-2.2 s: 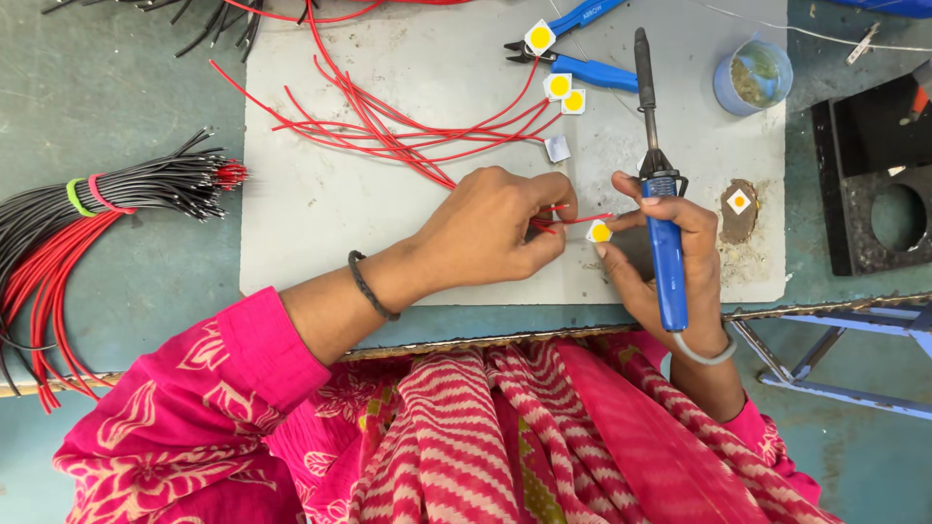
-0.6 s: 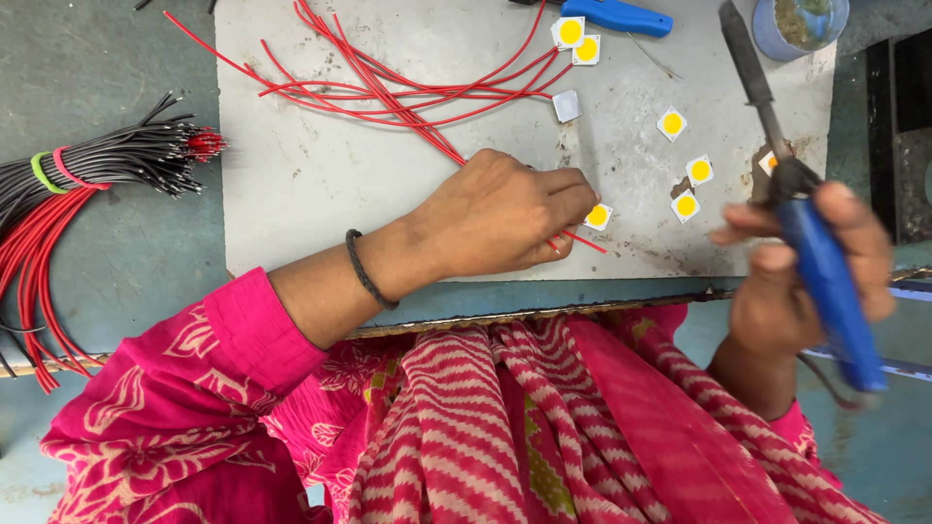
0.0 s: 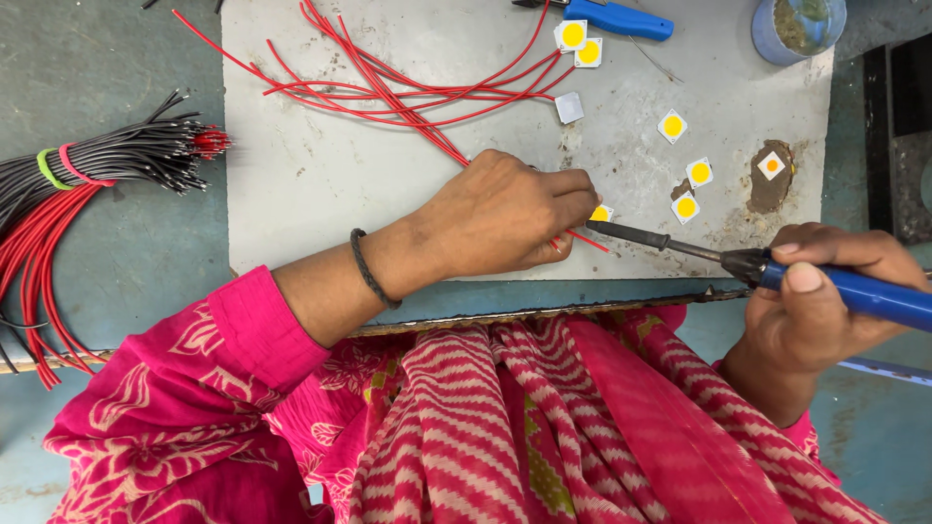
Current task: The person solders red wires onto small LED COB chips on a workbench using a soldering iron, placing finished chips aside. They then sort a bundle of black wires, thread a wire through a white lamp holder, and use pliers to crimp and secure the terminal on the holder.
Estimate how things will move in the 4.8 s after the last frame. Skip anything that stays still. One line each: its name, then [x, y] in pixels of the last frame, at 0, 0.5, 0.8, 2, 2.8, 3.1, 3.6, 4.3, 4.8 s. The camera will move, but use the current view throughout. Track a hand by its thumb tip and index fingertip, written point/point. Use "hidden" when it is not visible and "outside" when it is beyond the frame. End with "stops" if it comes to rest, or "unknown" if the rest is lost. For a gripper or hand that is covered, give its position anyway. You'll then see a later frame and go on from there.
blue soldering iron: [772, 271] [769, 268] [778, 281] [781, 281] [834, 252] [811, 166] [742, 161] [688, 157] [715, 183]
yellow and white LED chip: [600, 214] [600, 214] [600, 214] [600, 214] [608, 181] [617, 108] [606, 80] stops
yellow and white LED chip: [699, 172] [699, 172] [699, 172] [699, 172] [699, 172] [699, 172] [623, 195] [613, 200] [613, 205]
left hand: [562, 240]/[575, 207] [565, 240]/[573, 206] [565, 237]/[572, 208] [572, 239]/[574, 213] [579, 198]/[579, 176] [573, 172]/[577, 155] [583, 186]/[585, 173] [582, 219]/[582, 203] [572, 223]/[580, 204]
right hand: [807, 267]/[842, 256] [792, 261]/[833, 250] [804, 275]/[815, 269] [809, 278]/[813, 271] [890, 261]/[893, 237] [768, 197]/[794, 168] [656, 218]/[722, 184] [619, 213]/[672, 179] [685, 225]/[727, 185]

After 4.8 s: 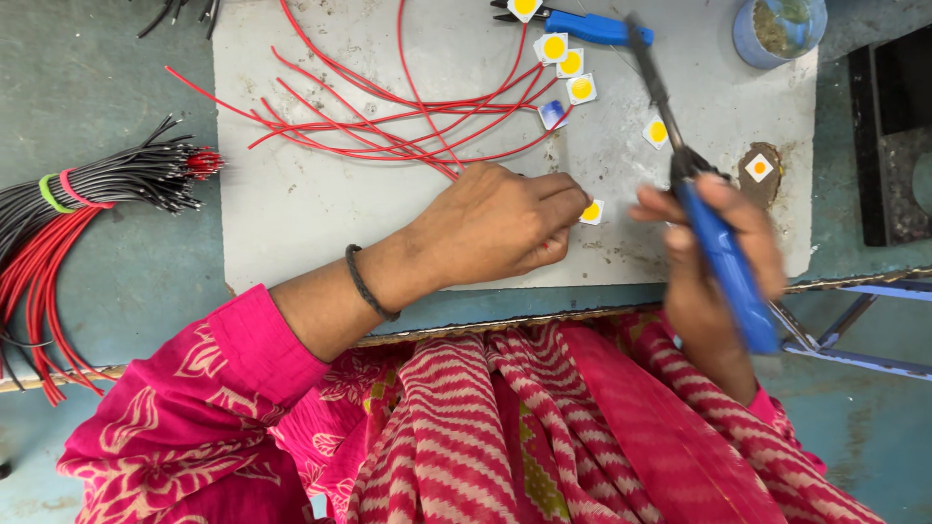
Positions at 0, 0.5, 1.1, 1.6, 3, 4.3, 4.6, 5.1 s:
blue soldering iron: [696, 186] [800, 270] [762, 264] [761, 279] [715, 131] [666, 160] [654, 167] [773, 211]
yellow and white LED chip: [591, 211] [591, 211] [591, 211] [591, 211] [600, 197] [587, 118] stops
yellow and white LED chip: [657, 132] [657, 132] [657, 132] [657, 132] [658, 132] [589, 201] [579, 210] [586, 212]
red wire: [451, 153] [451, 154] [452, 156] [452, 156] [443, 141] [431, 152] stops
left hand: [557, 229]/[564, 210] [559, 233]/[566, 207] [561, 233]/[565, 211] [565, 233]/[561, 213] [568, 214]/[566, 193] [560, 217]/[558, 201] [553, 228]/[566, 202] [553, 226]/[574, 199]
right hand: [669, 229]/[709, 188] [858, 272]/[859, 268] [788, 254]/[808, 252] [777, 268]/[794, 262] [677, 180]/[708, 140] [597, 212]/[652, 177] [593, 218]/[639, 188] [778, 252]/[818, 207]

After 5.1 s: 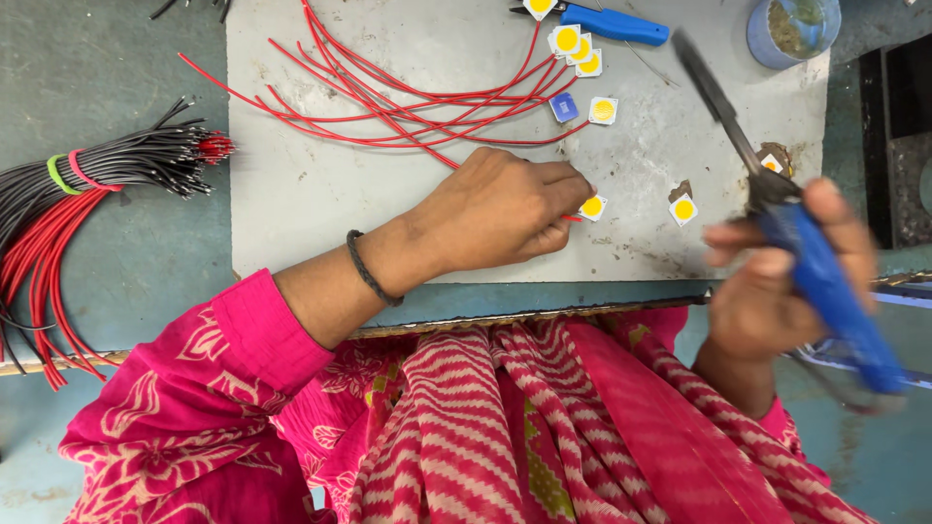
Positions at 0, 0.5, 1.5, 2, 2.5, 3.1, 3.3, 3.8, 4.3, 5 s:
blue soldering iron: [781, 211] [768, 263] [777, 265] [771, 264] [779, 263] [779, 268] [805, 266] [834, 251] [775, 193] [686, 174]
yellow and white LED chip: [593, 207] [593, 207] [593, 207] [593, 207] [593, 207] [593, 207] [593, 207] [605, 206] [583, 88] [606, 96]
yellow and white LED chip: [683, 210] [683, 210] [683, 210] [683, 210] [683, 210] [683, 210] [683, 210] [683, 210] [688, 214] [605, 222]
red wire: [434, 153] [442, 153] [448, 153] [449, 153] [450, 155] [450, 154] [450, 154] [450, 153] [412, 148] [451, 146]
left hand: [559, 222]/[581, 196] [561, 224]/[583, 195] [570, 220]/[572, 203] [573, 219]/[577, 204] [570, 219]/[572, 204] [574, 217]/[577, 205] [573, 219]/[575, 205] [573, 220]/[578, 205] [569, 137]/[570, 118] [581, 236]/[580, 223]
right hand: [785, 252]/[824, 208] [809, 258]/[817, 254] [816, 263]/[819, 260] [808, 261]/[806, 252] [819, 259]/[817, 250] [812, 266]/[814, 254] [854, 266]/[846, 262] [895, 256]/[897, 241] [720, 224]/[757, 202] [617, 233]/[668, 197]

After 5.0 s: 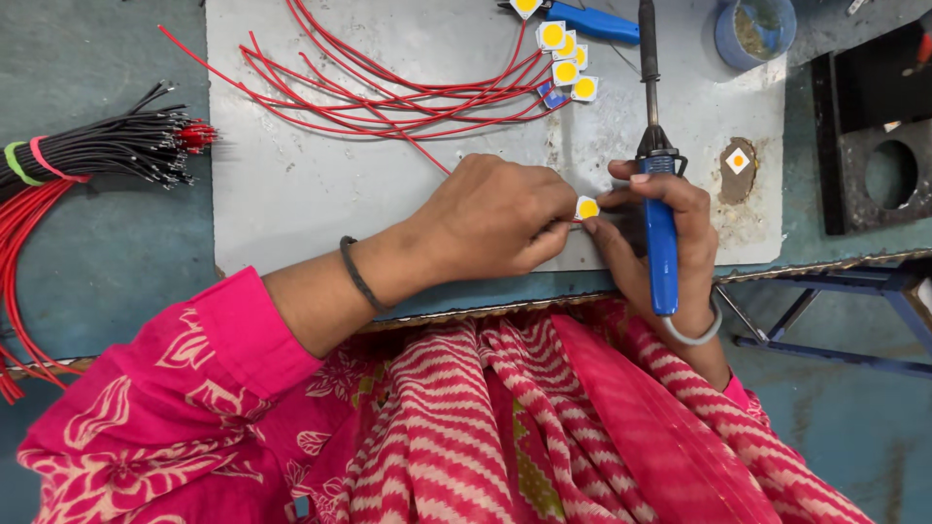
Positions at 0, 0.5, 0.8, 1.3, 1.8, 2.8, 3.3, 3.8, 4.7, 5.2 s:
blue soldering iron: [657, 164] [648, 173] [737, 199] [759, 273] [742, 266] [741, 274] [752, 276] [749, 271] [784, 262] [714, 206]
yellow and white LED chip: [587, 208] [588, 215] [589, 215] [589, 215] [589, 215] [589, 215] [589, 215] [590, 208] [585, 168] hidden
small bunch of red-wired LED chips: [415, 102] [415, 102] [415, 102] [415, 102] [415, 102] [415, 102] [415, 102] [415, 102] [415, 102] [440, 85]
left hand: [562, 225]/[561, 212] [561, 242]/[558, 219] [555, 238]/[551, 220] [554, 245]/[558, 218] [553, 237]/[558, 222] [557, 233]/[554, 223] [559, 231]/[552, 223] [558, 231]/[557, 216] [555, 186]/[546, 180] [489, 24]/[477, 9]
right hand: [593, 222]/[643, 185] [596, 222]/[636, 191] [726, 236]/[766, 192] [813, 272]/[808, 267] [774, 261]/[788, 251] [766, 265]/[772, 262] [791, 272]/[799, 266] [783, 266]/[789, 263] [842, 274]/[834, 259] [742, 223]/[739, 199]

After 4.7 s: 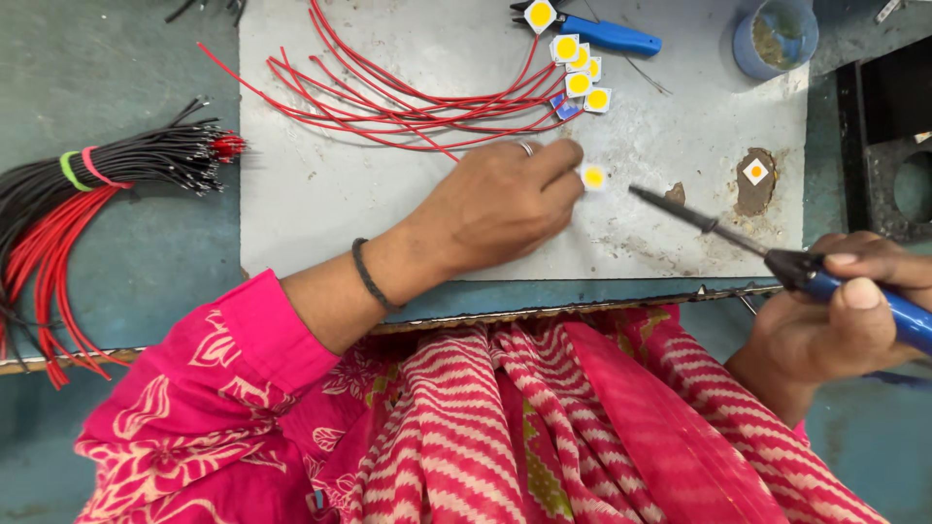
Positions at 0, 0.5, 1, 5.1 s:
blue soldering iron: [804, 274] [730, 216] [713, 216] [671, 236]
small bunch of red-wired LED chips: [434, 111] [452, 96] hidden hidden
left hand: [566, 195]/[556, 189] [502, 38]/[490, 24] unknown
right hand: [864, 288]/[858, 272] [757, 233]/[757, 208] [737, 231]/[735, 208] [686, 250]/[674, 224]

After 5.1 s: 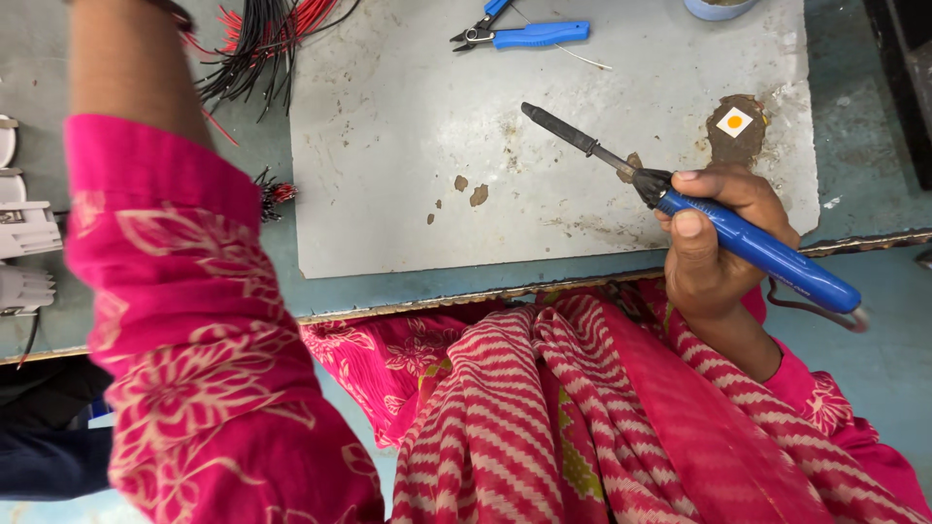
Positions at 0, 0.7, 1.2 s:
blue soldering iron: [677, 202] [706, 184] [732, 196]
thick bundle of red-wired LED chips: hidden [431, 181] [462, 197]
left hand: [315, 18]/[299, 13] [455, 148]/[393, 35] [437, 145]/[484, 122]
right hand: [687, 215]/[690, 189] [729, 206]/[729, 172] [765, 225]/[770, 182]

